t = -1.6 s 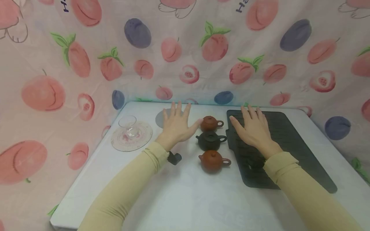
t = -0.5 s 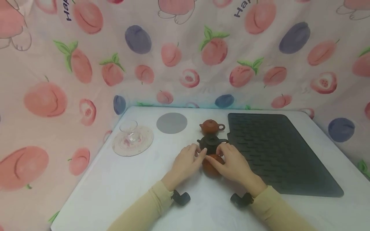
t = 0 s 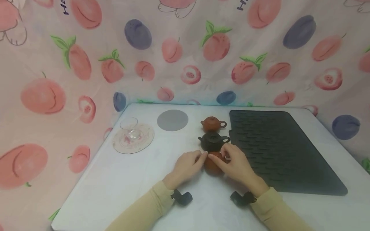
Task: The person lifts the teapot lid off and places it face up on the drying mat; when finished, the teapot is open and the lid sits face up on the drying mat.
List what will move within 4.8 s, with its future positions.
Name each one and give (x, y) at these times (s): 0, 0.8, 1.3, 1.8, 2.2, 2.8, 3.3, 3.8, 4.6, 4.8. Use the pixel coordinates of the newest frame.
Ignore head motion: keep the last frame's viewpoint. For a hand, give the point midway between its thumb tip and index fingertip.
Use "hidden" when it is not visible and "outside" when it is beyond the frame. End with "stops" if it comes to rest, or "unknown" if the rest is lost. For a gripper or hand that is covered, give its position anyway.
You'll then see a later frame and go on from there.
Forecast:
brown clay teapot lid: (215, 155) (213, 155) (214, 156) (215, 156) (222, 153) (238, 146) (238, 147) (245, 145) (257, 140) (261, 142)
right hand: (218, 157) (217, 158) (217, 157) (220, 154) (226, 148) (239, 141) (239, 141) (247, 137) (250, 137) (254, 139)

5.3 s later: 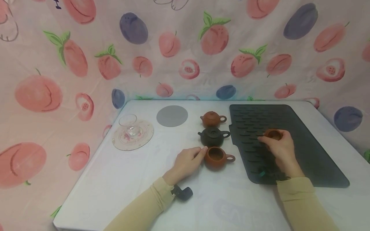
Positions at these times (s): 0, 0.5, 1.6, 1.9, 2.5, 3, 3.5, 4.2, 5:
brown clay teapot lid: (273, 135) (277, 135) (298, 134) (305, 133) (314, 132) (316, 134) (314, 139) stops
right hand: (266, 134) (273, 134) (297, 131) (302, 130) (312, 129) (318, 134) (318, 139) stops

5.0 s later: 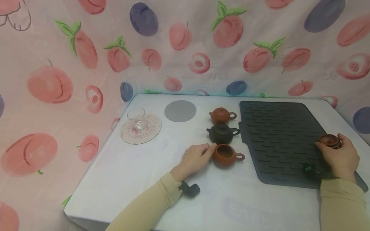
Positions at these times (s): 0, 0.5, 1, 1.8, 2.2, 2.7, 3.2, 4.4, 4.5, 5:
left hand: (212, 151) (212, 151) (212, 151) (212, 151) (213, 150) (212, 150) (212, 150) (207, 133) (208, 132) (210, 131)
right hand: (333, 139) (332, 140) (333, 139) (335, 137) (338, 128) (310, 124) (298, 125) (263, 117) (260, 115) (234, 115)

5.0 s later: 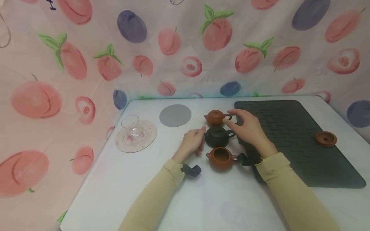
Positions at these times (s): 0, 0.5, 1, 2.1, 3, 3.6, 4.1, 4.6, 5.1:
black teapot lid: (217, 132) (217, 132) (217, 131) (218, 131) (223, 127) (228, 124) (230, 122) (238, 121) (239, 122)
right hand: (228, 116) (218, 127) (217, 130) (218, 130) (225, 124) (230, 121) (233, 121) (239, 117) (243, 116)

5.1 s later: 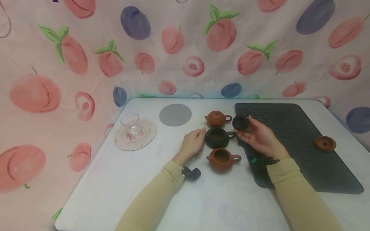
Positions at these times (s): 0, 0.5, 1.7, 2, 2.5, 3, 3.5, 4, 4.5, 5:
black teapot lid: (241, 123) (246, 125) (264, 125) (268, 126) (271, 128) (279, 128) (284, 129) (286, 130) (289, 132) (289, 132)
right hand: (245, 118) (241, 124) (258, 124) (262, 125) (267, 127) (277, 126) (281, 128) (285, 128) (287, 129) (287, 130)

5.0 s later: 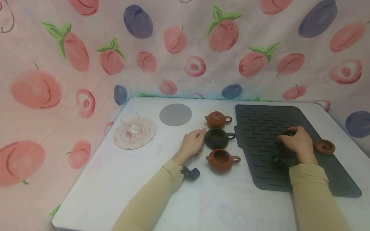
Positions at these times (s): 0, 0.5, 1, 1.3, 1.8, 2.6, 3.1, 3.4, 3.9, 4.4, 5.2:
left hand: (205, 135) (205, 135) (205, 135) (205, 135) (205, 135) (204, 134) (202, 132) (202, 130) (204, 124) (205, 119) (208, 118)
right hand: (287, 132) (286, 134) (285, 134) (285, 134) (284, 133) (286, 123) (266, 119) (251, 119) (228, 117) (220, 110) (217, 115)

